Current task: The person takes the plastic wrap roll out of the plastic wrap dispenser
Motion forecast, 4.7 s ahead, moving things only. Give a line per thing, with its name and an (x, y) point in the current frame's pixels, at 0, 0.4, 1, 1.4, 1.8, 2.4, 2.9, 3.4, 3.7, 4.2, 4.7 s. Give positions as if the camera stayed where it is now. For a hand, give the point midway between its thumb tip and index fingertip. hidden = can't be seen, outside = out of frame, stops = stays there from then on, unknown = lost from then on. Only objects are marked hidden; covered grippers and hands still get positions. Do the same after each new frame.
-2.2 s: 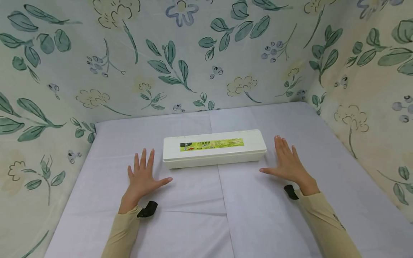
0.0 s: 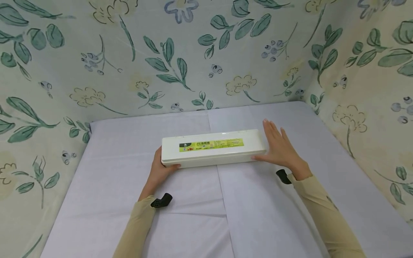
right hand: (263, 139) (257, 137) (251, 137) (246, 139) (241, 139) (231, 140) (223, 142) (213, 146) (210, 148) stops

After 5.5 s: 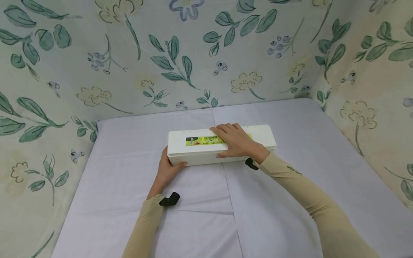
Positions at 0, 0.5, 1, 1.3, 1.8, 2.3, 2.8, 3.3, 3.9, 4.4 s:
white dispenser lid with green label: (221, 140) (227, 140) (236, 140) (239, 141) (246, 140) (252, 139) (257, 138) (264, 137) (272, 136) (278, 135)
right hand: (216, 143) (221, 142) (230, 142) (233, 143) (239, 141) (245, 139) (251, 137) (259, 135) (266, 133) (271, 131)

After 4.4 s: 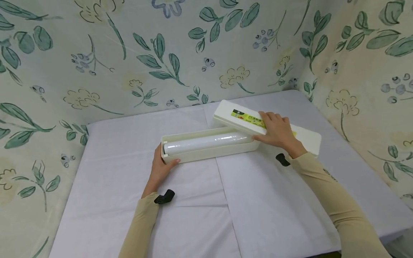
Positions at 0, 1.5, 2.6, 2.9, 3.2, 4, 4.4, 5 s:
white dispenser lid with green label: (267, 128) (285, 125) (299, 129) (303, 130) (307, 130) (315, 135) (318, 137) (318, 138)
right hand: (260, 124) (280, 121) (294, 126) (299, 126) (303, 127) (312, 131) (314, 133) (314, 134)

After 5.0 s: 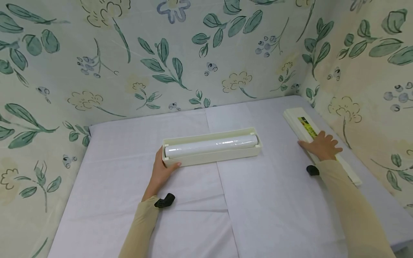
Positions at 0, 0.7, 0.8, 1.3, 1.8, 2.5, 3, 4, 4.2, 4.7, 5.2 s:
right hand: (316, 140) (315, 140) (316, 140) (316, 139) (316, 134) (308, 127) (302, 127) (291, 125) (289, 126) (284, 126) (279, 126)

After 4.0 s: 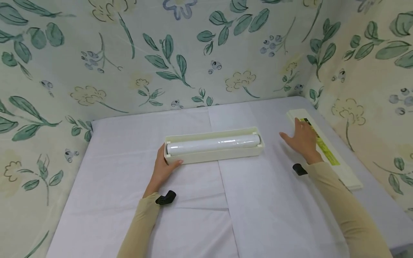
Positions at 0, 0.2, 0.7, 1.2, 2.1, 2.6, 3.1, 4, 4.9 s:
right hand: (294, 126) (292, 126) (287, 127) (282, 126) (272, 127) (267, 128) (262, 129) (252, 133) (241, 137)

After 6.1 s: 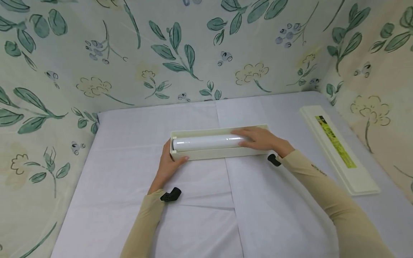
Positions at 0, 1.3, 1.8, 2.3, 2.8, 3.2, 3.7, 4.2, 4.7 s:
plastic wrap roll: (219, 141) (220, 135) (230, 131) (242, 129) (248, 129) (253, 128) (262, 126) (268, 123) (275, 123)
right hand: (238, 138) (241, 134) (251, 132) (263, 132) (268, 132) (273, 132) (281, 131) (288, 130) (294, 131)

